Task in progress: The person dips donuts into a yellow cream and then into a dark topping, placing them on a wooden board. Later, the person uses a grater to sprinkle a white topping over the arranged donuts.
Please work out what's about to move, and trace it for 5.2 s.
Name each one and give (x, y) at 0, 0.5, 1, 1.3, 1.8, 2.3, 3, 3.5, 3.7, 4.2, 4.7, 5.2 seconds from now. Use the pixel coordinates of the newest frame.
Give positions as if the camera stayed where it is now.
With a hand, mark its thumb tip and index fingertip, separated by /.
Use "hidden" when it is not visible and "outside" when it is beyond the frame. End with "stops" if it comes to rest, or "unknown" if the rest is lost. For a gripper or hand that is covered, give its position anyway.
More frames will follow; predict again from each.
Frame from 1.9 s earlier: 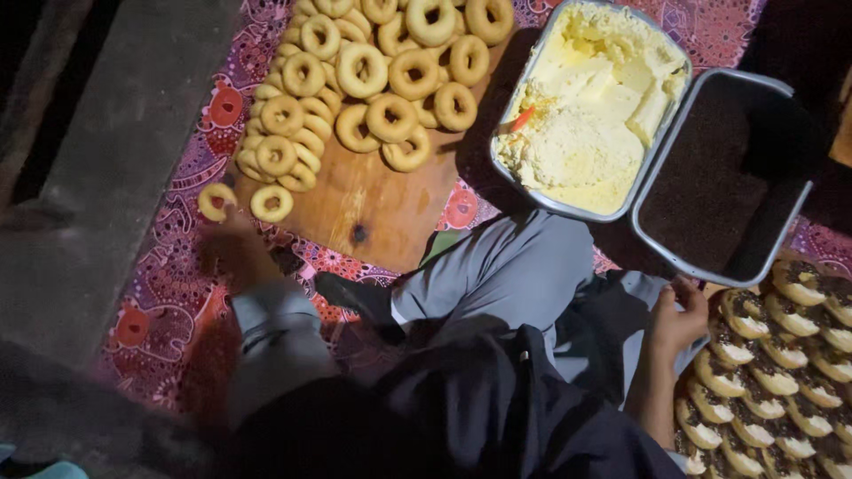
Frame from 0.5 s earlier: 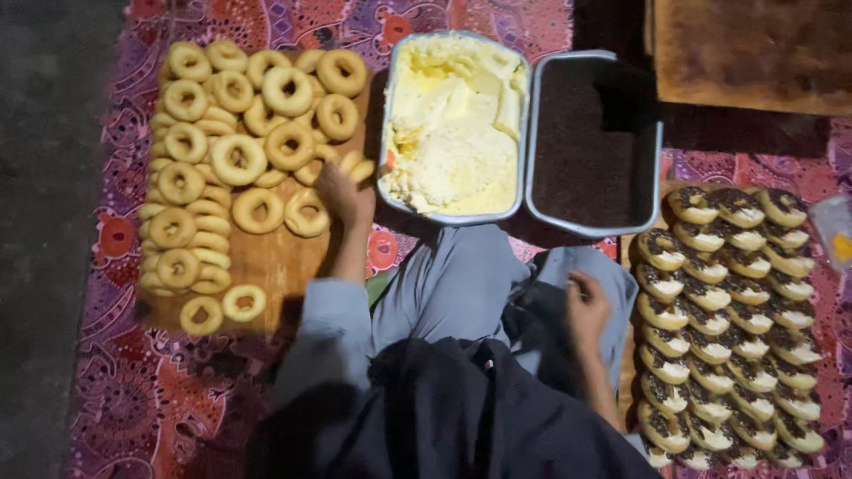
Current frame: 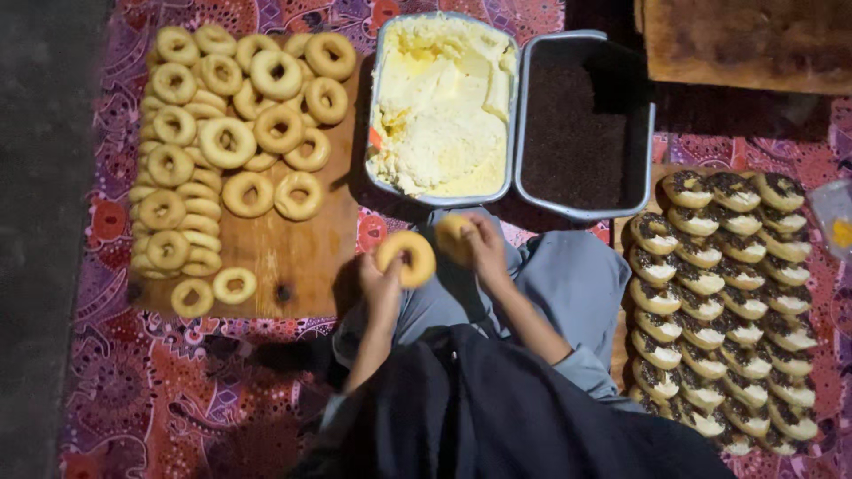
ring donut: (455, 237) (413, 183) (390, 226) (423, 196) (497, 197) (570, 193) (652, 232) (647, 222) stops
ring donut: (405, 258) (392, 242) (386, 245) (400, 234) (438, 233) (460, 260) (468, 256) (546, 210) (541, 193) (650, 232) (642, 199) (656, 199)
left hand: (403, 258)/(394, 243) (357, 237)/(379, 225) (356, 230)/(372, 217) (362, 230)/(378, 213) (411, 222)/(435, 211) (434, 247)/(456, 241) (444, 244)/(468, 238) (472, 245)/(485, 247) (473, 241)/(490, 242) stops
right hand: (456, 229)/(452, 220) (416, 204)/(409, 184) (411, 231)/(401, 210) (431, 219)/(427, 188) (509, 218)/(510, 184) (586, 196)/(578, 182) (669, 244)/(675, 240) (574, 202)/(559, 192) (543, 186)/(544, 175) (685, 235)/(672, 221) (661, 204)/(670, 197) (634, 238)/(679, 210)

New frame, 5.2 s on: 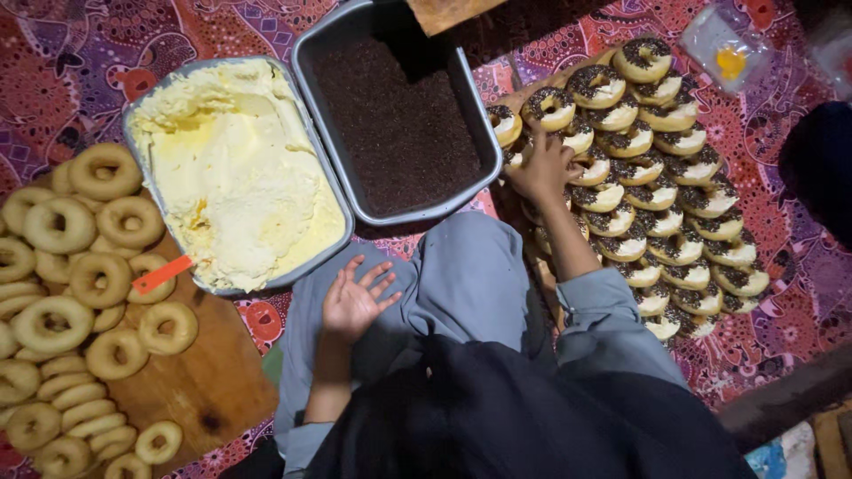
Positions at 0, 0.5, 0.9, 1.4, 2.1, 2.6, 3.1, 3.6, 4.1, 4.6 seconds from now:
ring donut: (522, 136) (522, 136) (522, 136) (522, 136) (513, 131) (533, 216) (575, 263) stops
ring donut: (501, 125) (501, 125) (501, 125) (501, 125) (503, 109) (519, 202) (548, 251) stops
wooden board of decorated donuts: (628, 193) (628, 193) (628, 193) (628, 193) (620, 190) (635, 221) (663, 252) stops
left hand: (339, 271)/(363, 258) (336, 271)/(359, 257) (336, 268)/(360, 255) (364, 244)/(377, 236) (506, 182)/(510, 182) (538, 254)/(546, 256) (554, 301)/(553, 309) (571, 326)/(562, 330) (580, 327)/(574, 335) (584, 332)/(581, 339)
right hand: (505, 171)/(534, 121) (488, 125)/(512, 87) (506, 153)/(541, 105) (634, 347)/(621, 342) (638, 331)/(624, 327) (668, 365)/(663, 362) (634, 440)/(637, 437) outside outside outside

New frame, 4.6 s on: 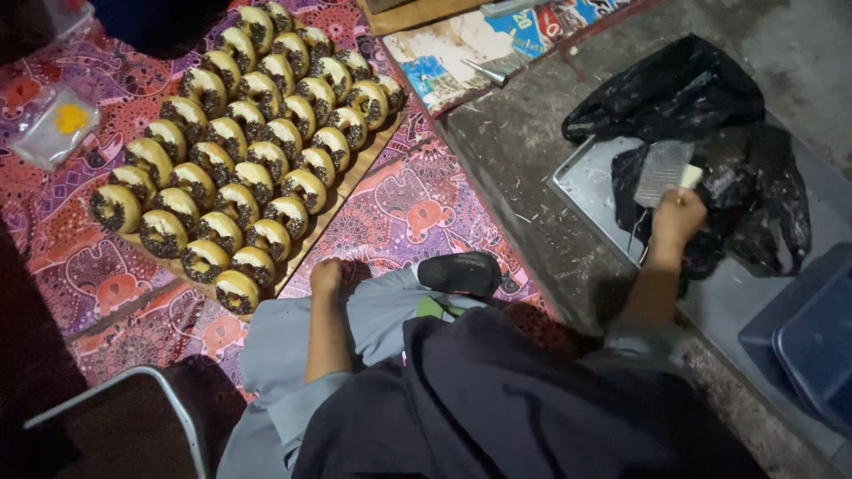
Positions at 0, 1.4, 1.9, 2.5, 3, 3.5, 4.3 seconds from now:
metal hand grater: (662, 176) outside outside outside outside (453, 316) (268, 386)
block of white cheese: (690, 177) (137, 441) outside outside outside (524, 293) (281, 380)
left hand: (344, 264)/(350, 268) outside outside outside (340, 436)/(305, 440) (445, 299)/(432, 284) (300, 373)/(317, 365)
right hand: (673, 186)/(667, 188) (222, 371)/(154, 355) outside outside (370, 385)/(328, 345) (534, 262)/(509, 217) (308, 354)/(285, 317)

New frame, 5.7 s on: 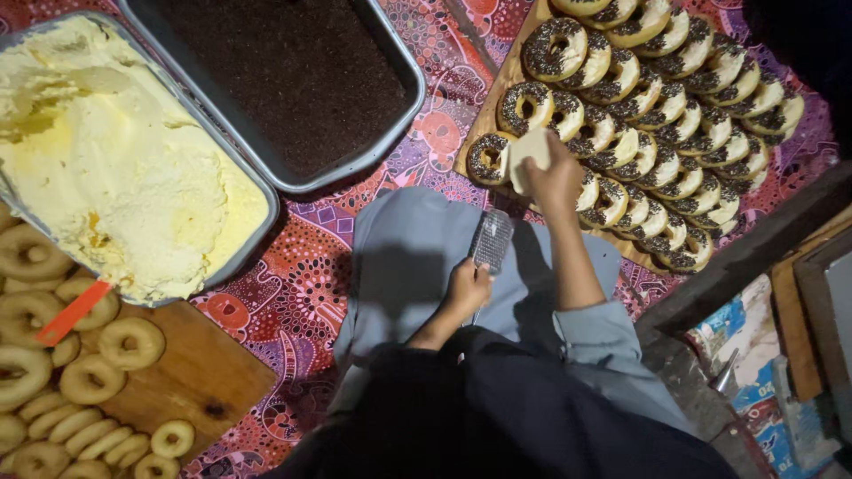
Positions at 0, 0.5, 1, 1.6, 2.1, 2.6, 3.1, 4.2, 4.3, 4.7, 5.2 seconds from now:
metal hand grater: (491, 242) (520, 199) (528, 187) (538, 221) (549, 201) (546, 248) (566, 198) (578, 208) (582, 207) (586, 246) (604, 193)
block of white cheese: (530, 160) (560, 193) (548, 168) (590, 194) (575, 186) (607, 202) (596, 198) (615, 189) (614, 183) (650, 207) (637, 187)
left hand: (489, 262)/(488, 273) (513, 222)/(512, 236) (524, 209)/(522, 220) (531, 247)/(523, 258) (549, 223)/(546, 235) (535, 277)/(530, 297) (563, 224)/(557, 237) (577, 231)/(569, 240) (580, 236)/(573, 240) (572, 267)/(565, 277) (598, 218)/(590, 224)
right hand: (529, 158)/(553, 130) (558, 196)/(587, 172) (546, 173)/(564, 147) (589, 194)/(613, 174) (573, 190)/(595, 167) (607, 201)/(629, 183) (590, 200)/(611, 179) (615, 196)/(632, 174) (614, 190)/(630, 167) (647, 207)/(670, 188) (637, 185)/(656, 166)

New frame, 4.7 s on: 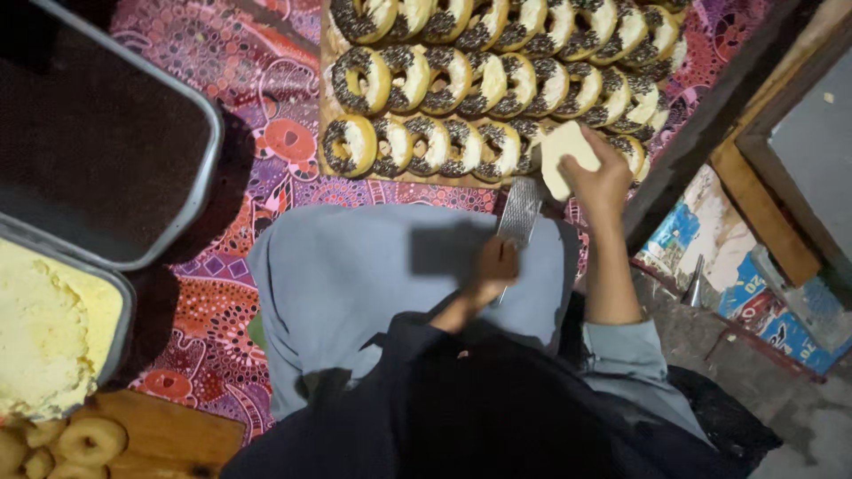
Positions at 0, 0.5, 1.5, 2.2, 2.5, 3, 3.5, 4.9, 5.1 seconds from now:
metal hand grater: (519, 213) (530, 145) (530, 157) (529, 216) (523, 220) (538, 188) (539, 153) (432, 210) (438, 213)
block of white cheese: (567, 158) (551, 138) (561, 152) (560, 139) (598, 163) (600, 172) (560, 143) (627, 207) (637, 210)
left hand: (509, 239)/(507, 250) (529, 175)/(524, 182) (527, 188)/(526, 200) (523, 247)/(519, 262) (514, 245)/(511, 253) (529, 215)/(527, 240) (541, 186)/(538, 197) (423, 235)/(432, 243) (429, 242)/(436, 250)
right hand: (563, 160)/(583, 131) (549, 135)/(565, 108) (557, 151)/(579, 124) (558, 137)/(577, 111) (596, 162)/(615, 142) (591, 174)/(620, 154) (558, 144)/(575, 119) (646, 204)/(648, 190) (662, 218)/(668, 193)

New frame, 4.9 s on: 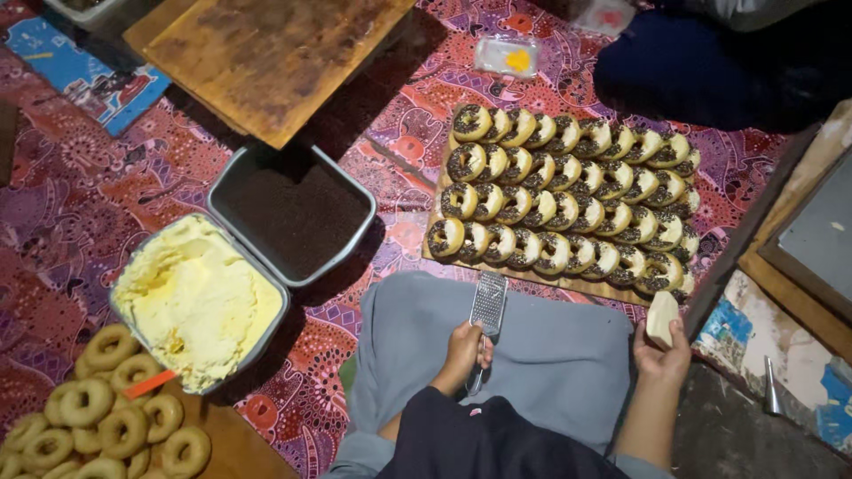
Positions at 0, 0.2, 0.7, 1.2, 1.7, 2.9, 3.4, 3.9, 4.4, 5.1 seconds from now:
metal hand grater: (487, 305) (492, 306) (479, 283) (579, 291) (619, 268) (644, 276) (652, 319) (517, 285) (462, 232) (485, 290)
block of white cheese: (662, 319) (665, 317) (671, 326) (657, 319) (644, 258) (664, 256) (665, 259) (616, 248) (468, 222) (495, 217)
left hand: (479, 324)/(486, 332) (483, 328)/(489, 337) (471, 307)/(477, 317) (569, 309)/(572, 321) (620, 288)/(619, 304) (644, 294)/(638, 303) (644, 343)/(636, 356) (508, 305)/(511, 323) (464, 252)/(468, 262) (482, 310)/(485, 325)
right hand: (676, 315)/(679, 306) (687, 322)/(691, 303) (689, 329)/(689, 309) (657, 320)/(671, 304) (641, 258)/(653, 241) (663, 251)/(671, 239) (664, 252)/(673, 240) (613, 246)/(624, 232) (467, 221)/(473, 205) (491, 213)/(499, 199)

